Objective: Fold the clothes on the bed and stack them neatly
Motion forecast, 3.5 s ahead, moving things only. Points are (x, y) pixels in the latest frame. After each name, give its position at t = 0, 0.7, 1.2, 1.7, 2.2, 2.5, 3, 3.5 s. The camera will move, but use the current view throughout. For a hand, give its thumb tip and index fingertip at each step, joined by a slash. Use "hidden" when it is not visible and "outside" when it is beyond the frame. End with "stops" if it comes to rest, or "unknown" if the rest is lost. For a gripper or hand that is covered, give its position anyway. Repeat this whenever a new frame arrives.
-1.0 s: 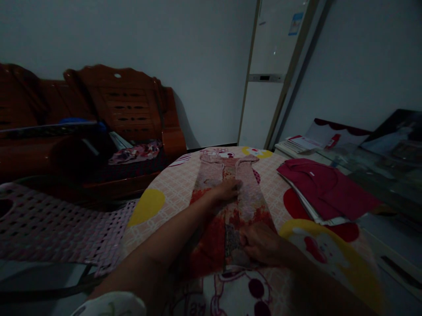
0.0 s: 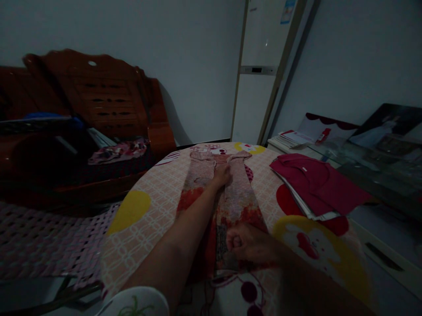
left hand: (230, 176)/(234, 169) (220, 172)/(221, 170) (217, 171)/(215, 171) (214, 166)/(215, 164) (215, 173)/(216, 167) (215, 182)/(218, 173) (213, 267)/(214, 256) (209, 261)/(216, 261)
right hand: (233, 261)/(232, 255) (232, 233)/(228, 232) (219, 262)/(212, 258) (221, 258)/(221, 262) (218, 260)/(210, 254) (224, 244)/(218, 245) (247, 275)/(246, 258) (254, 257)/(241, 257)

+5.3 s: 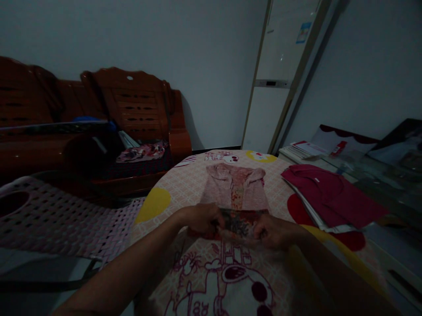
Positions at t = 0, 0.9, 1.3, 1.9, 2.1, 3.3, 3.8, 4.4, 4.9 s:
pink floral shirt: (236, 202) (237, 230) (237, 232) (238, 233) (238, 233) (238, 232) (239, 232) stops
left hand: (213, 233)/(219, 239) (215, 170)/(214, 170) (216, 172)/(215, 173) (215, 169)/(214, 170) (215, 170)/(214, 170) (211, 171)/(216, 173) (212, 170)/(218, 171) (208, 167)/(209, 167) (211, 172)/(211, 174)
right hand: (263, 245)/(265, 249) (268, 178)/(265, 181) (261, 177)/(260, 178) (259, 174)/(257, 172) (254, 175)/(251, 173) (253, 178)/(248, 177) (254, 177)/(249, 173) (238, 177)/(231, 175) (228, 185)/(223, 184)

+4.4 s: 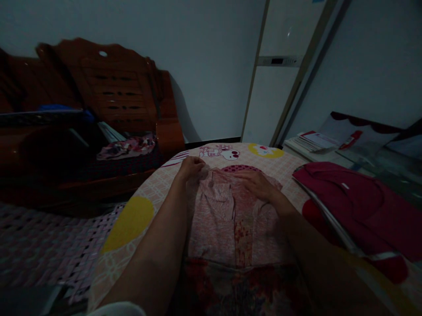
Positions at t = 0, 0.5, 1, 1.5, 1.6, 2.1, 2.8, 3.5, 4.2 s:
left hand: (203, 166)/(205, 167) (207, 173)/(207, 175) (210, 172)/(214, 173) (212, 173)/(213, 174) (213, 170)/(212, 172) (211, 165)/(211, 166) (209, 170)/(210, 168) (242, 188)/(248, 190) (259, 190)/(265, 181)
right hand: (241, 181)/(232, 177) (228, 191)/(222, 190) (240, 187)/(239, 184) (239, 193)/(236, 191) (239, 189)/(237, 187) (247, 193)/(242, 190) (247, 187)/(243, 187) (268, 181)/(263, 181) (267, 180)/(264, 179)

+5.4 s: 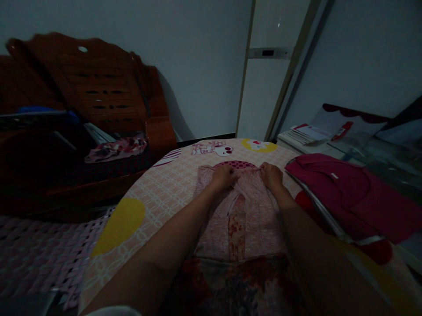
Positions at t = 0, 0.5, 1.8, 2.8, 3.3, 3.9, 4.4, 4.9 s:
pink floral shirt: (235, 243) (235, 243) (236, 243) (237, 242) (236, 243) (236, 242) (235, 269) (235, 266)
left hand: (237, 176)/(233, 179) (235, 177)/(232, 178) (235, 185)/(237, 187) (235, 185)/(238, 186) (232, 187)/(237, 184) (228, 157)/(228, 155) (228, 177)/(225, 178) (203, 275)/(208, 261)
right hand: (262, 170)/(260, 169) (261, 170)/(261, 171) (247, 206)/(248, 206) (251, 174)/(253, 180) (262, 173)/(263, 175) (251, 177)/(248, 177) (249, 202)/(247, 205) (265, 268)/(263, 258)

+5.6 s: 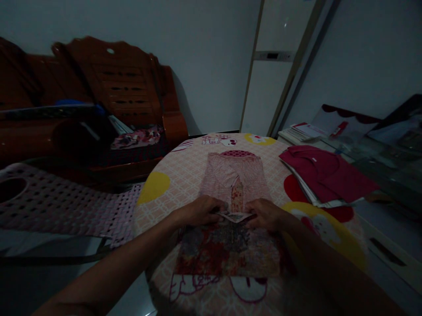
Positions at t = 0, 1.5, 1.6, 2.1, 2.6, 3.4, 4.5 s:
pink floral shirt: (235, 216) (233, 194) (233, 192) (233, 192) (233, 189) (233, 191) (233, 186)
left hand: (220, 220)/(220, 219) (223, 161)/(224, 161) (224, 159)/(224, 159) (221, 157)/(223, 154) (231, 170)/(234, 162) (212, 157)/(210, 155) (213, 158)/(214, 153)
right hand: (248, 225)/(249, 220) (246, 161)/(244, 160) (246, 160)/(245, 159) (247, 158)/(246, 157) (242, 170)/(239, 164) (253, 166)/(252, 160) (263, 166)/(263, 163)

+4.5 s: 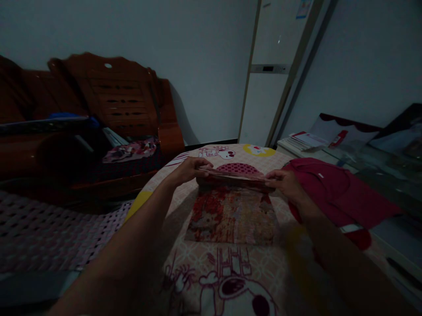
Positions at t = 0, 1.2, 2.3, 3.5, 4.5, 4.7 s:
pink floral shirt: (232, 209) (237, 221) (235, 221) (234, 208) stops
left hand: (209, 176)/(211, 170) (231, 199)/(240, 200) (214, 201)/(211, 198) (225, 219)/(227, 223) (232, 223)/(230, 219) (233, 219)/(231, 218)
right hand: (265, 183)/(265, 180) (258, 200)/(251, 194) (263, 204)/(265, 200) (246, 215)/(246, 220) stops

